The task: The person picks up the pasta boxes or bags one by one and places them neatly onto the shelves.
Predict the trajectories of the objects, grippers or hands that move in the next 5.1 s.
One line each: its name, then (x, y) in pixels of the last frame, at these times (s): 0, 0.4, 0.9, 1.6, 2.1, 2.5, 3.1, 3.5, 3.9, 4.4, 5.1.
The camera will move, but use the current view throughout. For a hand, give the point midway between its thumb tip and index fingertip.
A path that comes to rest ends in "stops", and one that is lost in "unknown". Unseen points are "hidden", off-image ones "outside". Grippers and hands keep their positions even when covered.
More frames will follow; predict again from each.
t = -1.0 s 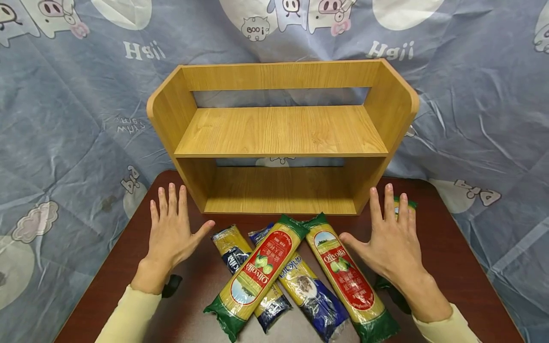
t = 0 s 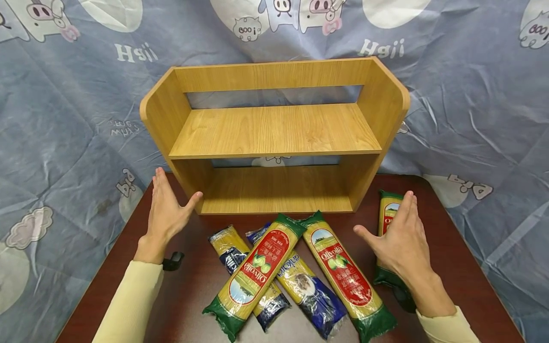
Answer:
green and red Olivoila spaghetti bag: (393, 237) (393, 237) (393, 237) (393, 237) (393, 237) (393, 237) (395, 236) (399, 237) (402, 242) (408, 242) (415, 246)
left hand: (185, 181) (183, 174) (179, 165) (182, 158) (191, 168) stops
right hand: (390, 210) (399, 215) (404, 221) (410, 232) (401, 238) (401, 243) (401, 250) (405, 248) (407, 251) (415, 252) (423, 256)

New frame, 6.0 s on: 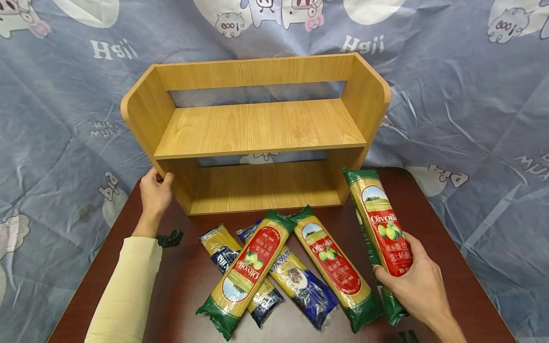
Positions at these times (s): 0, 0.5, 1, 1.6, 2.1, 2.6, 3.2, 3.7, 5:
green and red Olivoila spaghetti bag: (384, 242) (362, 236) (347, 216) (336, 200) (334, 195) (332, 194) (329, 193) stops
right hand: (394, 250) (372, 242) (358, 222) (346, 206) (343, 201) (340, 199) (337, 197) (334, 195) (340, 197)

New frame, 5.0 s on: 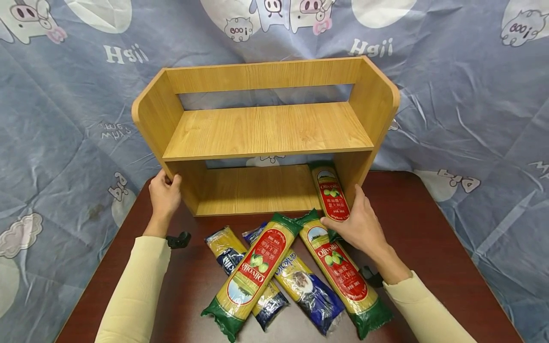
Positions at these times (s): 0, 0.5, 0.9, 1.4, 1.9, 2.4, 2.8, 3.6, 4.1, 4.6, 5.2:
right hand: (347, 201) (350, 201) (353, 207) (353, 219) (354, 233) (356, 248) (357, 261) (353, 278) (352, 287) (357, 288) (362, 283)

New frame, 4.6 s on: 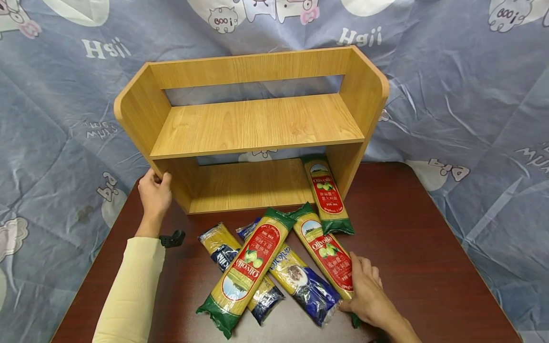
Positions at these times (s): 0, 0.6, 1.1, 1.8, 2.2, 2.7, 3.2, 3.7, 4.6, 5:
green and red Olivoila spaghetti bag: (334, 261) (336, 259) (336, 259) (335, 260) (341, 255) (343, 242) (334, 224) (321, 212) (305, 193) (298, 186)
right hand: (351, 280) (355, 275) (357, 273) (357, 274) (366, 269) (368, 256) (356, 242) (340, 228) (319, 206) (314, 198)

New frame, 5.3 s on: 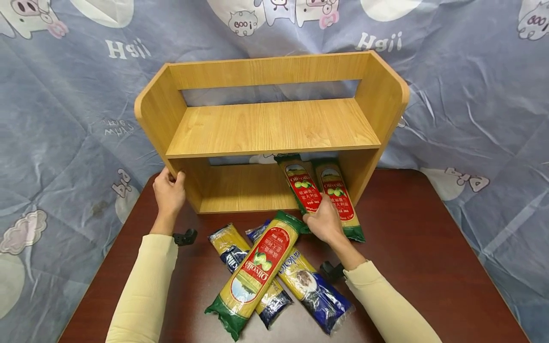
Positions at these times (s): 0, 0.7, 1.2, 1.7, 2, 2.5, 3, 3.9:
right hand: (321, 203) (316, 204) (313, 206) (314, 206) (313, 207) (313, 205) (305, 211) (290, 226)

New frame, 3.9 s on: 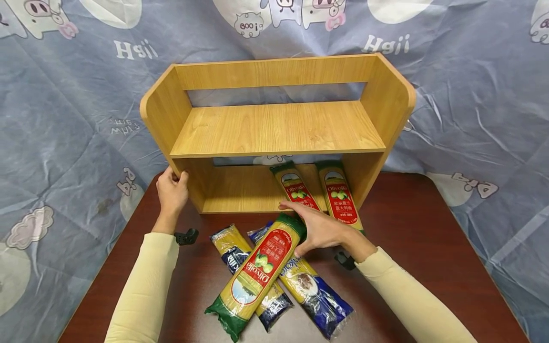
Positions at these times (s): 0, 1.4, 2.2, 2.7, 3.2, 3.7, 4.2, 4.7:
green and red Olivoila spaghetti bag: (259, 271) (257, 269) (255, 268) (252, 269) (250, 268) (254, 260) (261, 247) (264, 227)
right hand: (293, 228) (278, 246) (279, 253) (279, 254) (281, 254) (285, 252) (295, 243) (297, 226)

